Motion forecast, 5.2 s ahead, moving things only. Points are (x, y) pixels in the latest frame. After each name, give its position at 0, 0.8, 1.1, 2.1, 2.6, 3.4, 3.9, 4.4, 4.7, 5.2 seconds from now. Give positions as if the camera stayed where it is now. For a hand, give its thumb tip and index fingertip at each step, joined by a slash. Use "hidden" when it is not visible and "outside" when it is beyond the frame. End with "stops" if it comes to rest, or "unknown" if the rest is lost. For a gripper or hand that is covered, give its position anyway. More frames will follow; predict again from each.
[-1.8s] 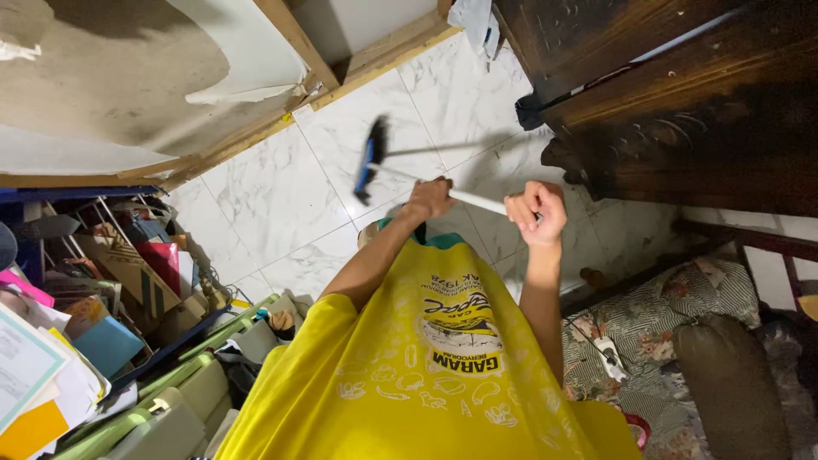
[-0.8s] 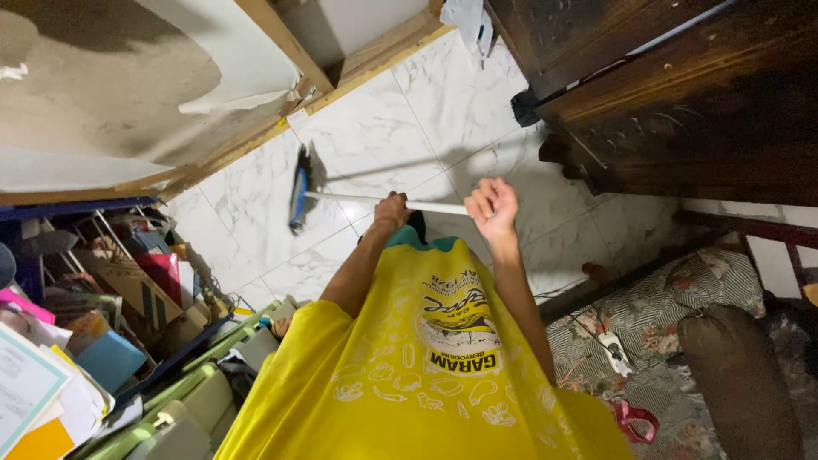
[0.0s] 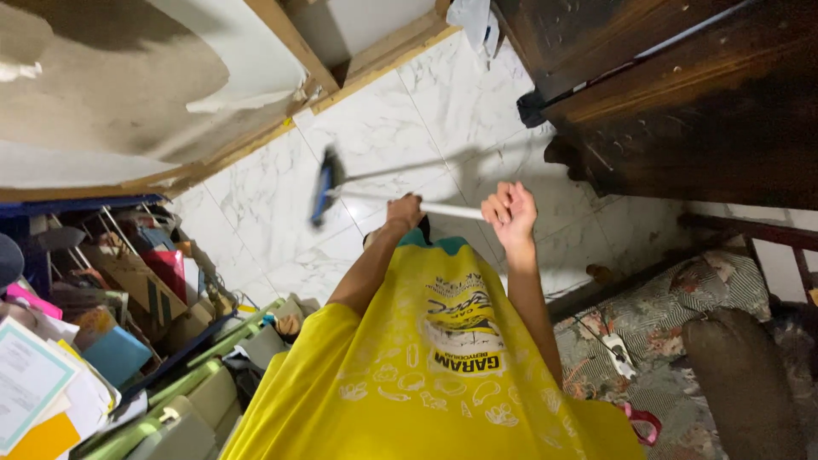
broom with white handle and blue head: (381, 199) (384, 192) (399, 186) (386, 197) (384, 188) (362, 200) (400, 178) (389, 187) (418, 164) (409, 187)
left hand: (428, 211)/(418, 204) (425, 209)/(416, 206) (443, 205)/(437, 201) (421, 217)/(421, 209) (425, 216)/(421, 212) (403, 212)/(400, 205) (451, 182)/(445, 187) (428, 194)/(426, 192) (467, 180)/(462, 175) (445, 190)/(444, 186)
right hand: (522, 181)/(510, 205) (476, 199)/(476, 223) (536, 186)/(526, 213) (495, 207)/(492, 233) (520, 214)/(499, 224) (475, 189)/(466, 204) (531, 142)/(508, 171) (477, 155)/(470, 185) (555, 133)/(542, 168) (489, 145)/(490, 176)

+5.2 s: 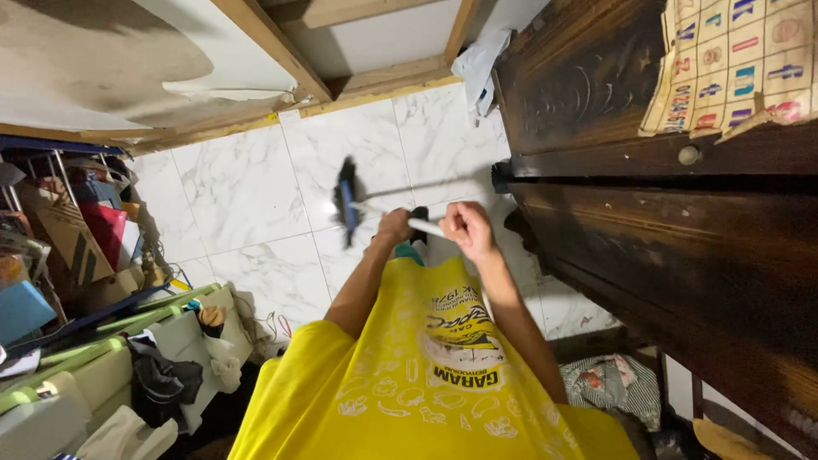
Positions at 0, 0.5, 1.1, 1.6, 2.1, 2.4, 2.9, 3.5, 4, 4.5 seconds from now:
broom with white handle and blue head: (381, 213) (373, 202) (384, 192) (391, 199) (346, 218) (388, 192) (365, 200) (347, 204) (387, 182) (368, 207)
left hand: (413, 223)/(413, 219) (409, 216)/(408, 214) (431, 204)/(427, 198) (435, 213)/(430, 208) (395, 218)/(387, 222) (435, 203)/(430, 197) (412, 204)/(406, 209) (392, 209)/(388, 210) (435, 195)/(426, 195) (412, 212)/(412, 212)
right hand: (466, 200)/(460, 228) (491, 191)/(480, 216) (516, 166)/(500, 194) (516, 176)/(504, 203) (455, 183)/(450, 208) (513, 160)/(495, 189) (475, 176)/(466, 201) (461, 178)/(455, 201) (500, 170)/(490, 198) (464, 182)/(459, 209)

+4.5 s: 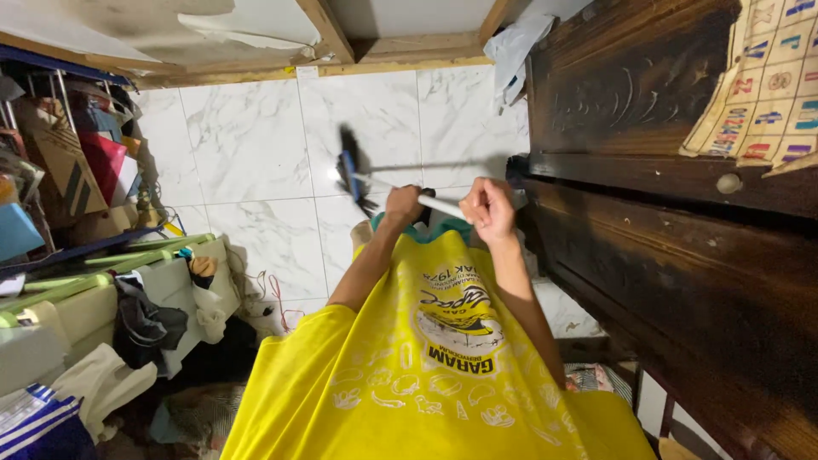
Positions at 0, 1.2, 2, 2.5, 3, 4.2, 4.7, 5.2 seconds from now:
broom with white handle and blue head: (385, 187) (367, 185) (384, 183) (403, 180) (445, 194) (381, 205) (368, 197) (414, 194)
left hand: (426, 197)/(426, 198) (407, 197)/(404, 194) (418, 193)/(418, 191) (447, 197)/(442, 190) (485, 212)/(479, 207) (414, 211)/(411, 206) (412, 217)/(406, 210) (446, 218)/(447, 213)
right hand: (493, 177)/(482, 204) (524, 175)/(490, 194) (531, 171)/(501, 186) (569, 184)/(533, 193) (603, 204)/(562, 215) (521, 204)/(490, 213) (500, 205)/(471, 212) (526, 231)/(507, 237)

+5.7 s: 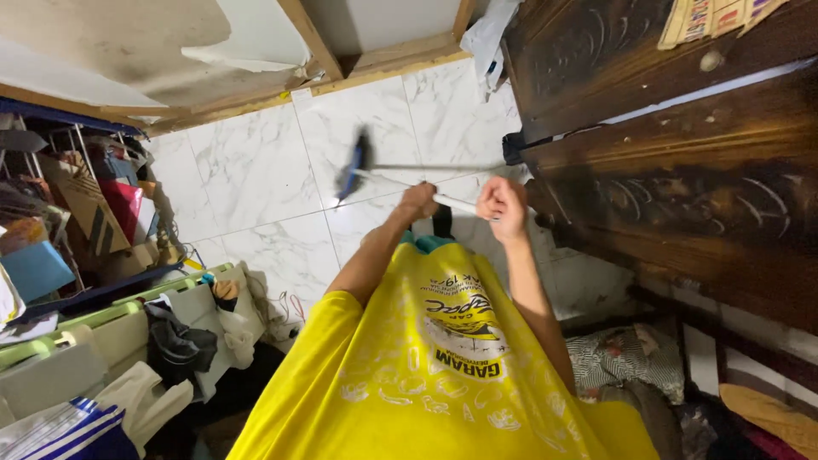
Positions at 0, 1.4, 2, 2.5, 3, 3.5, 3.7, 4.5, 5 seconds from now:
broom with white handle and blue head: (396, 184) (406, 190) (390, 189) (430, 168) (397, 190) (392, 171) (398, 188) (378, 182) (364, 179)
left hand: (433, 201)/(433, 197) (443, 200)/(440, 195) (432, 198)/(426, 189) (467, 177)/(461, 173) (437, 199)/(430, 193) (438, 182)/(432, 179) (436, 195)/(431, 187) (425, 185)/(416, 187) (405, 191)/(403, 188)
right hand: (504, 179)/(490, 197) (547, 160)/(525, 179) (518, 152)/(513, 174) (546, 135)/(539, 157) (513, 150)/(514, 171) (520, 153)/(520, 173) (518, 156)/(522, 175) (481, 158)/(485, 180) (481, 152)/(482, 176)

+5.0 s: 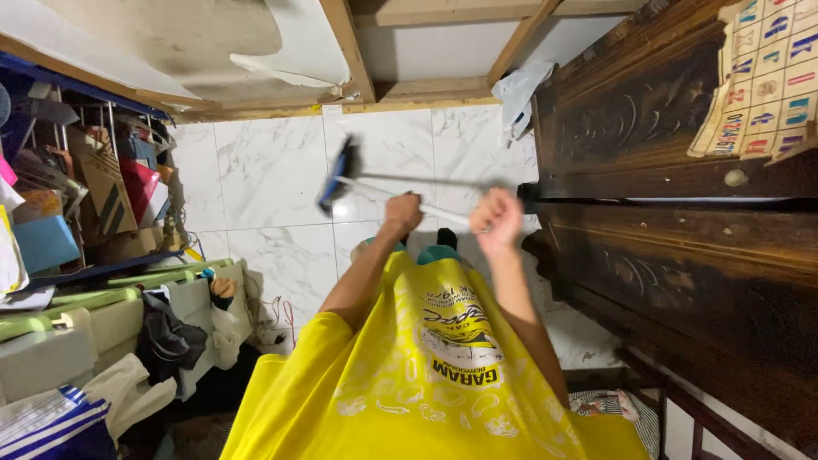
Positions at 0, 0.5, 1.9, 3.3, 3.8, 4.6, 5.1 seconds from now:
broom with white handle and blue head: (382, 194) (399, 197) (402, 205) (398, 206) (401, 193) (405, 190) (445, 197)
left hand: (418, 211)/(415, 207) (443, 214)/(439, 211) (442, 219)/(438, 219) (431, 220)/(431, 212) (438, 216)/(436, 209) (441, 221)/(438, 209) (486, 232)/(483, 223)
right hand: (502, 191)/(499, 214) (527, 187)/(518, 214) (488, 211)/(482, 234) (483, 218)/(475, 227) (497, 220)/(488, 232) (491, 231)/(482, 238) (543, 247)/(535, 253)

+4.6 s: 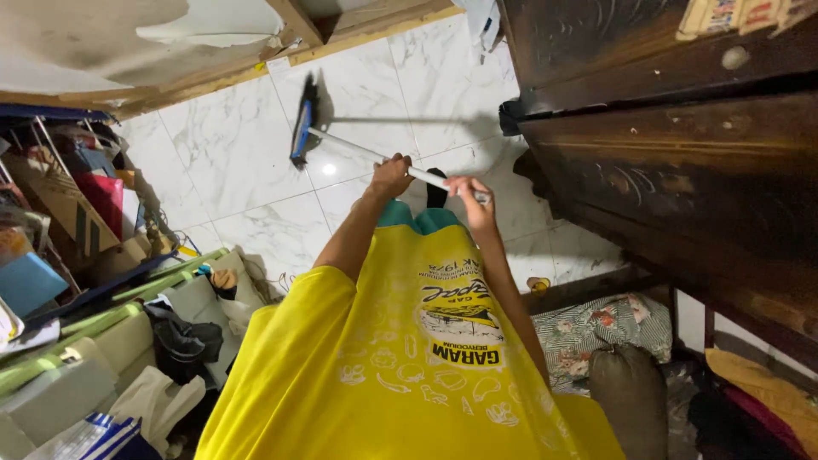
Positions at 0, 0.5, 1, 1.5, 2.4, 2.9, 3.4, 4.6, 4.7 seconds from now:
broom with white handle and blue head: (367, 153) (410, 153) (401, 169) (382, 164) (374, 165) (374, 149) (381, 156) (343, 167) (353, 165)
left hand: (416, 178)/(411, 165) (464, 181)/(460, 171) (438, 180)/(436, 174) (417, 173)/(417, 166) (408, 169)/(411, 163) (413, 154)/(413, 150) (425, 159)/(422, 153) (385, 172)/(385, 159) (394, 170)/(396, 159)
right hand: (464, 182)/(457, 191) (523, 188)/(516, 196) (475, 179)/(467, 185) (464, 174)/(457, 187) (453, 175)/(449, 181) (470, 143)/(464, 157) (448, 158)/(446, 162) (419, 164)/(415, 173) (427, 163)/(423, 170)

